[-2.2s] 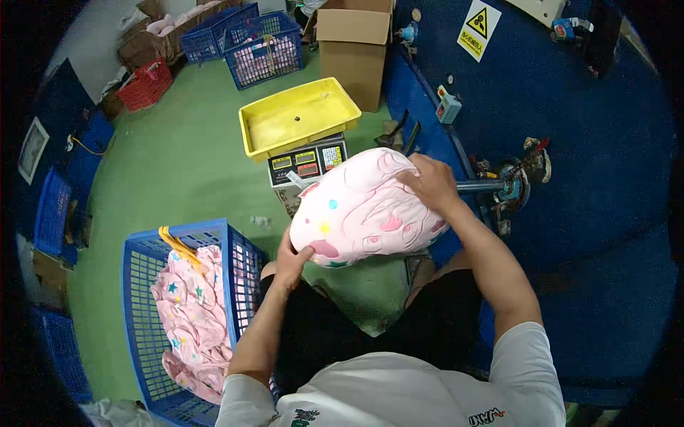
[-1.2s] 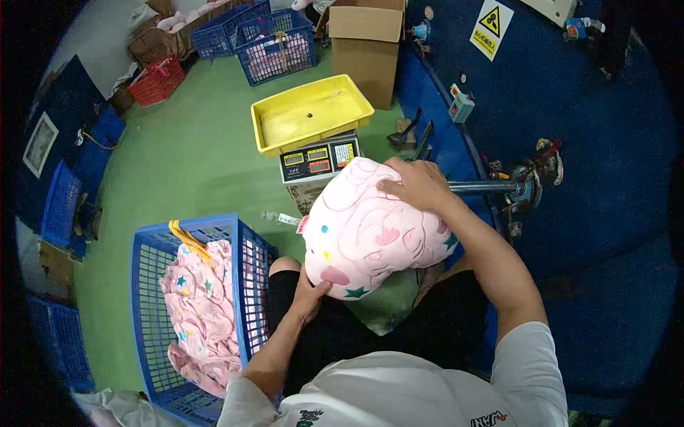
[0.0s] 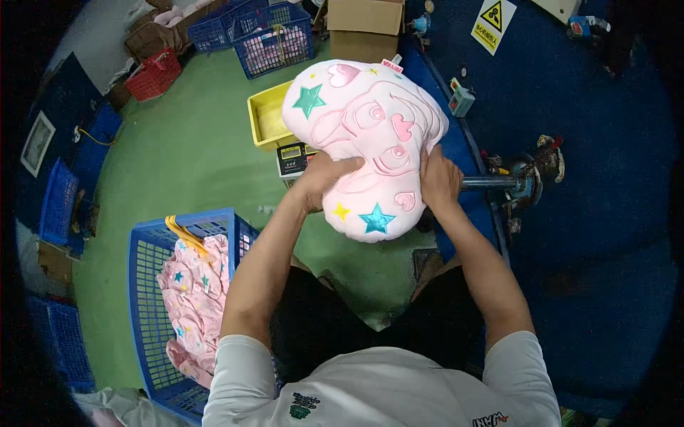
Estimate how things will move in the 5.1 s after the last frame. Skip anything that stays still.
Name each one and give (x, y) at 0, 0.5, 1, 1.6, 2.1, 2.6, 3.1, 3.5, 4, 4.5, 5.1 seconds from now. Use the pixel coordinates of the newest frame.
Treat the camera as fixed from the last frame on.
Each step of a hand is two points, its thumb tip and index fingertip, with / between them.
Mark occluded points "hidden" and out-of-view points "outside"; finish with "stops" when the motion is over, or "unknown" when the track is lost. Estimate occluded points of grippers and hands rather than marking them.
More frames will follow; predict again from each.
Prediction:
stuffed pink pillow with stars: (374, 141) (390, 119) (359, 150) (358, 156) (349, 153) (334, 146) (312, 107) (310, 96) stops
left hand: (363, 162)/(358, 149) (371, 140)/(364, 123) (357, 189)/(348, 167) (367, 196)/(357, 183) (342, 190)/(336, 177) (312, 178)/(305, 164) (293, 109)/(299, 114) (306, 216)/(311, 219) (341, 260)/(336, 255) (344, 252)/(341, 249) (322, 112)/(319, 120)
right hand: (425, 152)/(434, 161) (422, 158)/(432, 160) (415, 155)/(427, 159) (421, 151)/(430, 155) (414, 153)/(422, 146) (396, 172)/(405, 170) (365, 190)/(377, 190) (361, 188)/(370, 189) (360, 186)/(363, 183) (367, 187)/(379, 187) (365, 188)/(376, 188)

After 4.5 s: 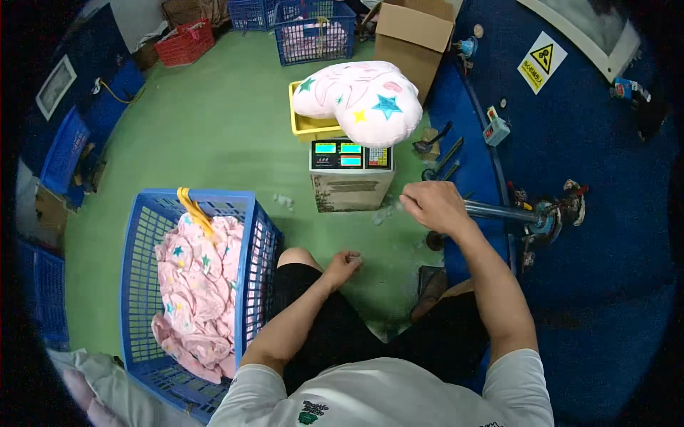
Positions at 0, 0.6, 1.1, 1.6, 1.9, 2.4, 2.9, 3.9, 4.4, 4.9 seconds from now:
stuffed pink pillow with stars: (360, 98) (363, 94) (345, 131) (354, 165) (384, 164) (413, 161) (452, 163) (417, 187) (391, 157) (352, 111)
left hand: (361, 257)/(357, 254) (369, 115)/(362, 121) (301, 175)/(307, 161) (318, 225)/(322, 208) (350, 219)/(353, 207) (376, 209)/(377, 195) (428, 169)/(426, 166) (425, 229)/(419, 220) (377, 190)/(370, 181) (333, 124)/(330, 124)
right hand: (407, 199)/(418, 201) (405, 200)/(415, 202) (405, 197)/(412, 195) (381, 211)/(391, 207) (404, 217)/(412, 215) (421, 228)/(420, 236) (446, 225)/(440, 238) (456, 242)/(459, 243) (432, 238)/(441, 234) (406, 205)/(414, 199)

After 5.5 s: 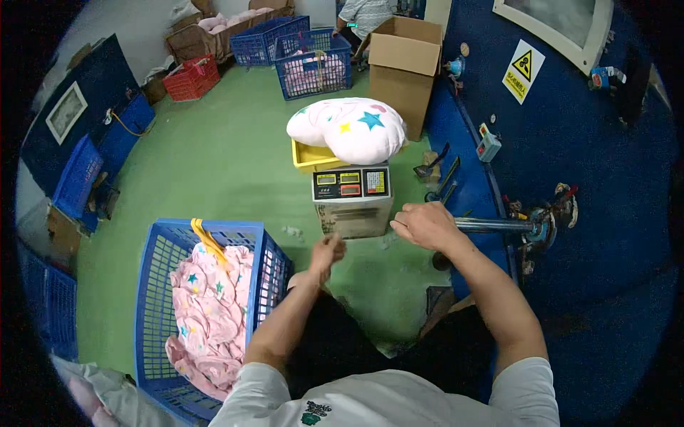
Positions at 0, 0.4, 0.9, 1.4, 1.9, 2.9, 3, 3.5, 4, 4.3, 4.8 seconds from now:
stuffed pink pillow with stars: (348, 126) (348, 126) (348, 126) (349, 131) (352, 131) (387, 215) (397, 202) (400, 197) (338, 153) (340, 130) (345, 127)
left hand: (339, 230)/(342, 236) (365, 293)/(360, 288) (366, 284)/(364, 280) (341, 138)/(324, 145) (346, 146)/(341, 150) (375, 249)/(373, 234) (383, 231)/(374, 212) (373, 202)/(369, 187) (307, 186)/(305, 173) (327, 143)/(324, 140) (383, 226)/(390, 219)
right hand: (399, 223)/(409, 223) (402, 219)/(408, 215) (402, 224)/(404, 216) (398, 224)/(398, 214) (397, 224)/(407, 224) (450, 207)/(456, 215) (449, 205)/(455, 214) (447, 207)/(454, 215) (395, 227)/(404, 224) (395, 225)/(402, 222) (396, 222)/(406, 217)

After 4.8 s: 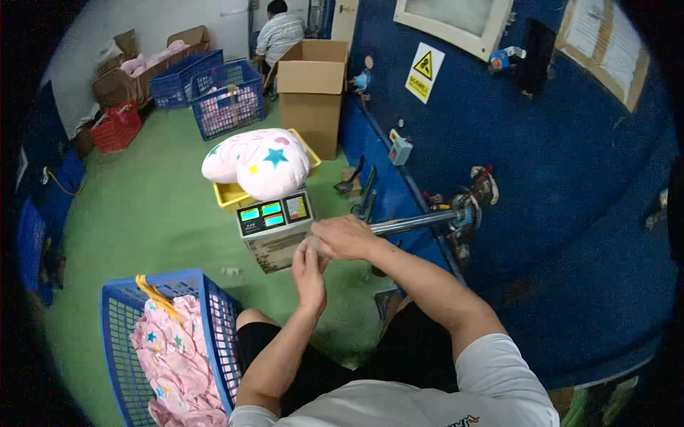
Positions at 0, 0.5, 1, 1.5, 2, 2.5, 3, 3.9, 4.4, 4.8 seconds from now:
empty pink pillow cover with stars: hidden hidden hidden hidden hidden hidden hidden hidden (216, 338) (149, 315)
left hand: (309, 247)/(315, 240) (335, 249)/(337, 241) (331, 256)/(327, 245) (340, 252)/(340, 246) (340, 247)/(339, 235) (328, 250)/(324, 241) (337, 251)/(338, 243) (191, 313)/(189, 309) (215, 348)/(215, 348) (134, 303)/(134, 303)
right hand: (320, 241)/(328, 234) (327, 236)/(328, 231) (325, 235)/(327, 230) (327, 234)/(331, 231) (332, 225)/(328, 217) (331, 239)/(328, 231) (332, 235)/(327, 227) (336, 229)/(337, 228) (343, 228)/(344, 225) (338, 229)/(338, 225)

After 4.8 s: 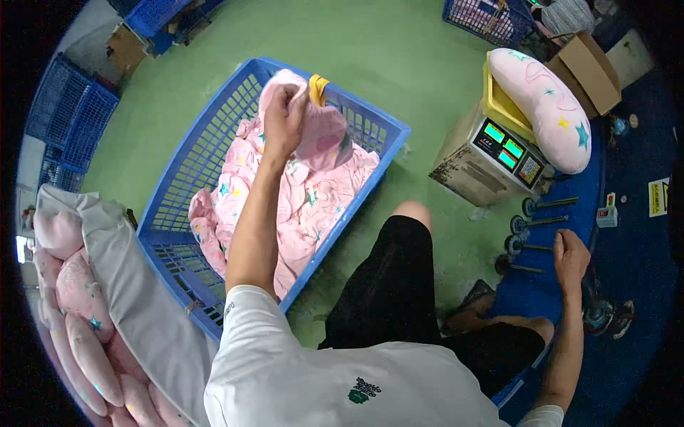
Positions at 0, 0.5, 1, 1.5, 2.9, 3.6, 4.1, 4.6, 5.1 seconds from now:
empty pink pillow cover with stars: (312, 126) (409, 242) (387, 264) (392, 262) (495, 254) (477, 231) (478, 239) (485, 250) (540, 283)
left hand: (305, 101)/(303, 100) (428, 331)/(429, 330) (337, 266)/(348, 264) (377, 294)/(368, 307) (540, 224)/(540, 228) (541, 221)/(543, 223) (550, 227)/(551, 230) (552, 226)/(545, 231) (598, 271)/(594, 265)
right hand: (559, 238)/(561, 234) (554, 234)/(558, 235) (555, 231)/(558, 232) (556, 230)/(559, 233) (553, 241)/(555, 238) (557, 257)/(563, 251) (538, 247)/(531, 241) (566, 261)/(556, 251) (584, 313)/(574, 313)

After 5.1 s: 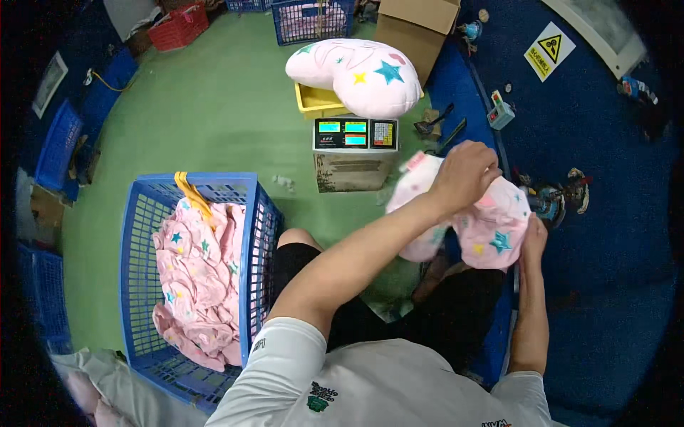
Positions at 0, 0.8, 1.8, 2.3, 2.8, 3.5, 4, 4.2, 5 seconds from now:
stuffed pink pillow with stars: (357, 74) (354, 71) (299, 272) (292, 288) (308, 283) (296, 277) (302, 288) (306, 282) (312, 282)
empty pink pillow cover with stars: (470, 218) (472, 201) stops
wad of white stuffing: hidden hidden hidden hidden (380, 296) (386, 306) (390, 312) (413, 304) hidden
left hand: (493, 175)/(484, 174) (345, 88)/(337, 88) (310, 224)/(298, 207) (311, 243)/(298, 221) (307, 246)/(301, 223) (322, 244)/(312, 223) (307, 252)/(303, 230) (309, 249)/(305, 225) (330, 240)/(317, 207)
right hand: (530, 215)/(521, 221) (400, 78)/(395, 81) (345, 278)/(346, 274) (345, 299)/(337, 293) (385, 294)/(375, 290) (345, 276)/(341, 266) (379, 304)/(364, 298) (417, 300)/(399, 287) (466, 324)/(461, 315)

